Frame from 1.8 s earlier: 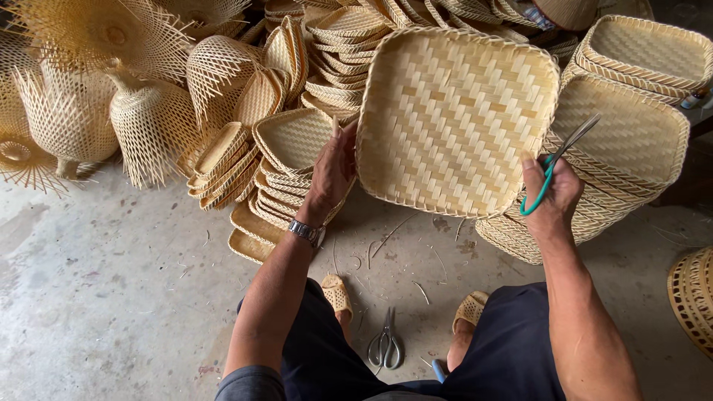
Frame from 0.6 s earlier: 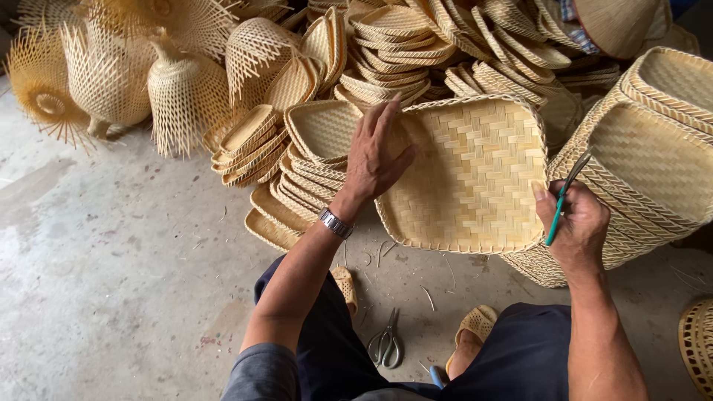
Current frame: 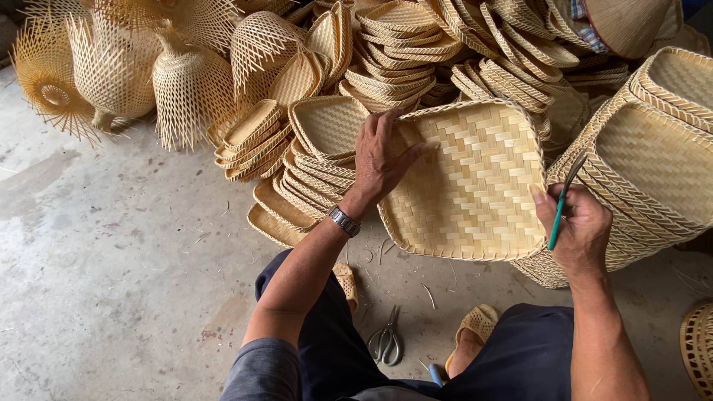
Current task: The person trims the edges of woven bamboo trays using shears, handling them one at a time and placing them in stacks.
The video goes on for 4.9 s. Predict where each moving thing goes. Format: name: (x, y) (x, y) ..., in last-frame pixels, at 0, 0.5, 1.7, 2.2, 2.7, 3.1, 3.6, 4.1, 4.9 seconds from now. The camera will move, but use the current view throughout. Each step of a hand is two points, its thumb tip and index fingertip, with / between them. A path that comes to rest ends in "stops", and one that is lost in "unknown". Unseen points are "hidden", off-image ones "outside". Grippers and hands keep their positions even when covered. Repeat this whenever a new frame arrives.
square woven bamboo tray: (462, 180) (532, 156) (465, 196) (453, 165) (472, 156) (460, 162) (466, 134) (509, 138) (489, 119)
green-handled shears: (564, 196) (603, 191) (574, 204) (561, 190) (514, 187) (540, 197) (573, 190) (625, 184) (641, 190)
left hand: (429, 150)/(399, 109) (321, 99)/(301, 79) (414, 143)/(412, 116) (408, 142)/(413, 125) (427, 163)/(436, 142) (415, 151)/(421, 139) (380, 134)/(382, 122) (427, 204)/(422, 132) (431, 201)/(452, 184)
right hand: (538, 196)/(546, 199) (587, 196)/(592, 207) (549, 203)/(559, 205) (529, 206)/(568, 195) (499, 204)/(532, 198) (519, 199)/(549, 207) (553, 191)/(543, 199) (589, 180)/(594, 182) (615, 181)/(603, 189)

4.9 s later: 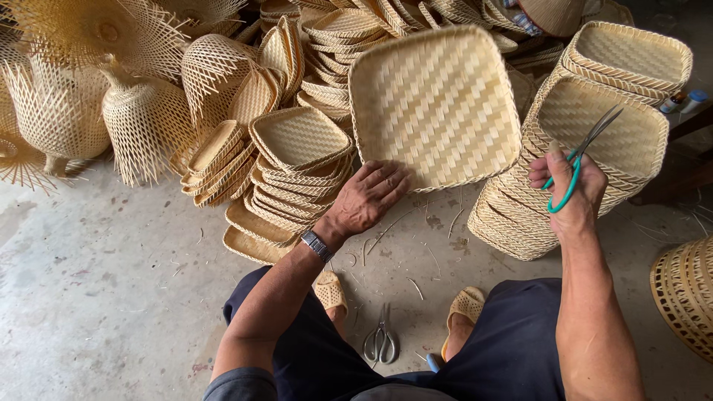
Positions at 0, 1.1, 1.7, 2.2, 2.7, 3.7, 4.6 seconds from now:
square woven bamboo tray: (435, 109) (444, 108) (461, 112) (462, 114) (453, 103) (444, 106) (426, 105)
green-handled shears: (579, 154) (547, 161) (550, 159) (554, 164) (550, 163) (560, 163) (556, 155)
left hand: (395, 195)/(411, 176) (345, 145)/(351, 132) (353, 140)/(368, 129) (354, 142)/(367, 130) (342, 137)/(353, 120) (337, 137)/(341, 119) (322, 130)/(330, 114)
right hand: (556, 150)/(548, 158) (522, 167)/(519, 163) (515, 177)/(530, 180) (515, 181)/(538, 191) (523, 163)/(532, 176) (524, 172)/(556, 180) (551, 165)/(582, 171)

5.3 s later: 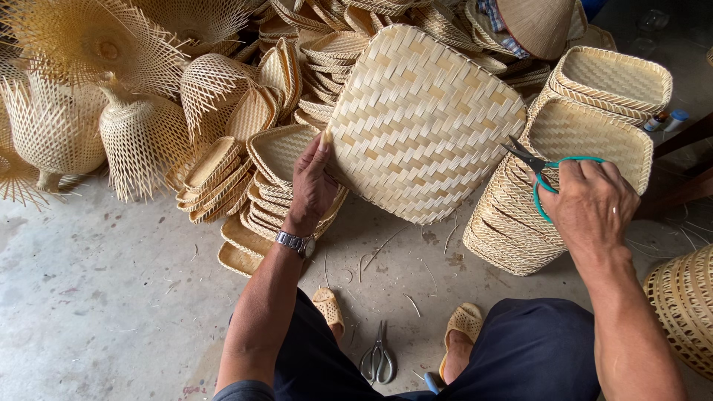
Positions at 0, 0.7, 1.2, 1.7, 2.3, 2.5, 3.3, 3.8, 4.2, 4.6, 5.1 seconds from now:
square woven bamboo tray: (424, 124) (420, 131) (423, 131) (422, 131) (424, 132) (426, 134) (428, 138) (427, 139) (422, 137) (415, 139) (401, 136)
green-handled shears: (539, 166) (523, 178) (533, 184) (542, 190) (537, 198) (538, 201) (536, 205) (534, 208) (530, 207) (525, 209) (501, 228)
left hand: (324, 145)/(331, 128) (320, 146)/(328, 135) (321, 146)/(329, 132) (316, 146)/(326, 131) (315, 146)/(326, 131) (316, 147)/(326, 132) (317, 148)/(329, 134) (316, 148)/(329, 133) (312, 147)/(326, 133) (308, 147)/(323, 132) (300, 146)/(308, 132)
right hand: (539, 175)/(568, 188) (511, 195)/(544, 185) (517, 203)/(550, 207) (541, 203)/(533, 215) (552, 216)/(523, 222) (561, 219)/(524, 227) (567, 223)/(522, 231) (570, 225)/(523, 238) (563, 224)/(523, 239) (556, 228)/(520, 242) (510, 250)/(494, 244)

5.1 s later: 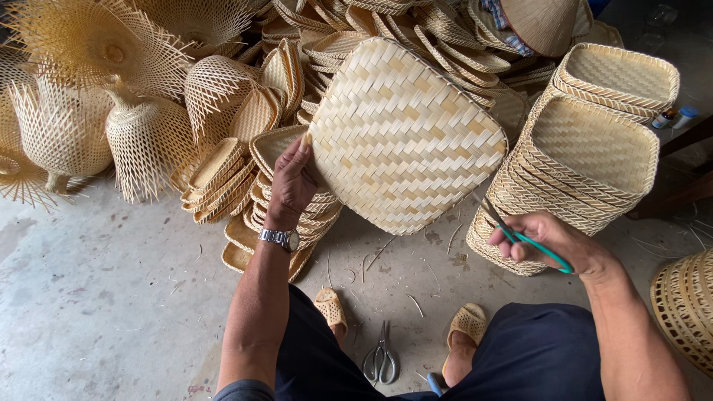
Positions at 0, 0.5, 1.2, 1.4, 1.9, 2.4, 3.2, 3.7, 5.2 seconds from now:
square woven bamboo tray: (405, 136) (420, 143) (485, 144) (504, 143) (616, 139) (612, 144) (594, 142) stops
green-handled shears: (506, 229) (545, 188) (586, 191) (607, 192) (676, 202) (664, 203) (551, 230) (436, 267) (532, 181)
square woven bamboo tray: hidden hidden hidden hidden hidden hidden (297, 167) (300, 162) (452, 124)
left hand: (304, 146)/(312, 132) (381, 179)/(387, 163) (440, 234)/(474, 224) (457, 225)/(487, 214) (385, 200)/(384, 177) (377, 208)/(377, 185) (340, 193)/(334, 185) (306, 205)/(307, 186) (400, 221)/(407, 194)
right hand: (514, 252)/(498, 245) (531, 188)/(521, 198) (564, 186)/(558, 195) (585, 183)/(585, 189) (676, 165)/(677, 176) (667, 168)/(678, 187) (532, 223)/(546, 226) (432, 284)/(455, 275) (508, 178)/(507, 173)

